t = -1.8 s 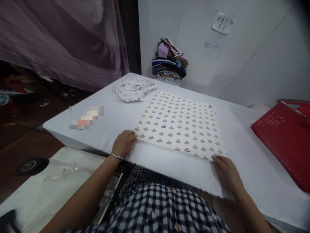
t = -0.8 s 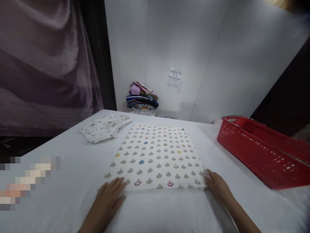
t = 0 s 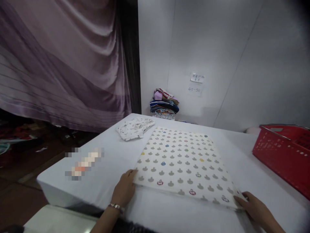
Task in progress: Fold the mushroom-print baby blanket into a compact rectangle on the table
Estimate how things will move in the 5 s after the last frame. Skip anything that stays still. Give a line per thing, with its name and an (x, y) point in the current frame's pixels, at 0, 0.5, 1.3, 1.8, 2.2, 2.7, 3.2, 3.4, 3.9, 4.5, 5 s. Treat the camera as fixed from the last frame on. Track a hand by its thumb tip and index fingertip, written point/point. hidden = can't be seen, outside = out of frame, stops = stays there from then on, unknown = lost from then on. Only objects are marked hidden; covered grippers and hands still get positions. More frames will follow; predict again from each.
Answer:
white mushroom-print baby blanket: (182, 160) (182, 158) (186, 162) (183, 158) (184, 157) (181, 156) (181, 156) (181, 156) (181, 156) (179, 155) (178, 154)
left hand: (130, 184)/(137, 171) (137, 169)/(136, 166) (143, 165)/(142, 166) unknown
right hand: (236, 195)/(240, 197) (242, 194)/(243, 192) (141, 182)/(145, 161) (151, 172)/(147, 165) (153, 174)/(149, 172) (200, 201)/(190, 189) (246, 210)/(234, 196) (245, 207)/(231, 194) (243, 208)/(228, 194) (162, 144)/(162, 143) (151, 132)/(155, 131)

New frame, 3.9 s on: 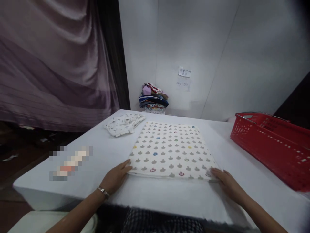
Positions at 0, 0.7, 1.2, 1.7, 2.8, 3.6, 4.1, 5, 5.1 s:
white mushroom-print baby blanket: (171, 146) (169, 146) (168, 145) (170, 146) (191, 151) (194, 146) stops
left hand: (124, 173)/(132, 168) (129, 165)/(129, 163) (129, 171)/(132, 165) (138, 164)/(141, 160) unknown
right hand: (221, 180)/(210, 172) (153, 137)/(153, 136) (142, 127)/(146, 126) (149, 120)/(151, 121) (199, 129)/(198, 128) (204, 170)/(198, 156) (205, 177)/(199, 168) (193, 159)/(189, 152) (187, 151)/(185, 144)

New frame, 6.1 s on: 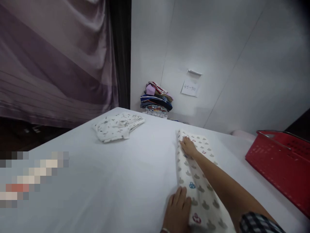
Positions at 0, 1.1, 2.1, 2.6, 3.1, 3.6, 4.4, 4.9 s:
white mushroom-print baby blanket: (200, 170) (201, 167) (172, 179) (171, 179) (193, 181) (197, 199) (201, 200) (199, 203)
left hand: (190, 217)/(190, 200) (180, 213)/(191, 197) outside/(162, 228) (158, 226)/(169, 222) (150, 216)/(156, 198) (158, 208)/(163, 196) (143, 178)/(145, 176) (148, 179)/(148, 179)
right hand: (180, 142)/(182, 138) (237, 210)/(236, 196) (214, 176)/(204, 163) (209, 166)/(203, 159) (251, 163)/(244, 154) (218, 147)/(213, 140) (149, 219)/(156, 206) (158, 213)/(159, 212)

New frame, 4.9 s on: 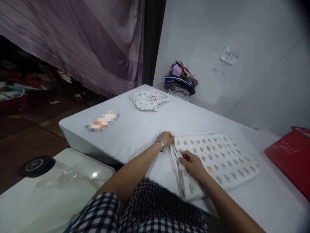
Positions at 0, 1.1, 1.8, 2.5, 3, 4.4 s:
white mushroom-print baby blanket: (213, 161) (212, 160) (211, 161) (210, 159) (206, 159) (205, 151)
left hand: (173, 140)/(172, 140) (172, 137)/(172, 133) (171, 136)/(173, 131) (170, 136)/(171, 132) (175, 136)/(171, 130) (176, 139)/(173, 132)
right hand: (182, 158)/(181, 159) (177, 158)/(176, 154) (185, 179)/(181, 173) (170, 184)/(174, 161) (240, 167)/(245, 163) (237, 146)/(236, 148)

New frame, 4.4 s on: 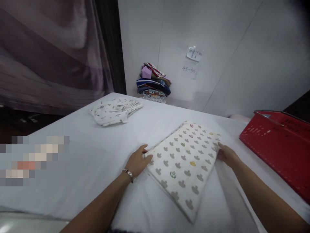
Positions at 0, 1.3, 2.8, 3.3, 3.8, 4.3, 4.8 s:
white mushroom-print baby blanket: (186, 159) (191, 172) (191, 170) (190, 169) (190, 169) (189, 166) (191, 162)
left hand: (150, 156)/(147, 146) (164, 164)/(164, 164) (161, 165)/(162, 168) (158, 165)/(159, 166) (163, 164)/(160, 167) (161, 168)/(158, 169) (160, 169)/(158, 170)
right hand: (215, 143)/(216, 144) (169, 171)/(170, 157) (172, 151)/(176, 142) (176, 146)/(173, 143) (187, 131)/(184, 128) (188, 130)/(183, 127) (190, 126)/(188, 125)

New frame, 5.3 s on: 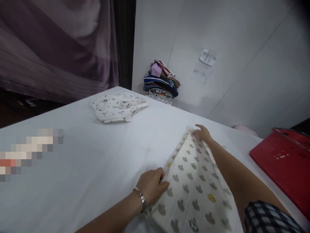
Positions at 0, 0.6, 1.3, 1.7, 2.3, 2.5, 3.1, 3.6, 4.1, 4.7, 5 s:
white mushroom-print baby blanket: (199, 179) (199, 182) (202, 189) (202, 187) (201, 186) (199, 185) (199, 184) (199, 182) (198, 182) stops
left hand: (165, 183)/(162, 183) (166, 183)/(162, 182) (169, 183)/(163, 181) (169, 168)/(166, 175) (175, 167)/(171, 167) (174, 169)/(170, 168) (179, 156)/(174, 153) (182, 151)/(178, 149) (182, 149)/(178, 147) (184, 145)/(180, 144) (185, 147)/(179, 149)
right hand: (196, 132)/(195, 126) (190, 135)/(193, 129) (184, 157)/(187, 149) (179, 169)/(182, 157) (181, 169)/(181, 159) (183, 167)/(183, 156) (185, 162)/(187, 152) (185, 159)/(186, 149) (185, 154)/(185, 146) (186, 151)/(184, 142) (185, 151)/(183, 143)

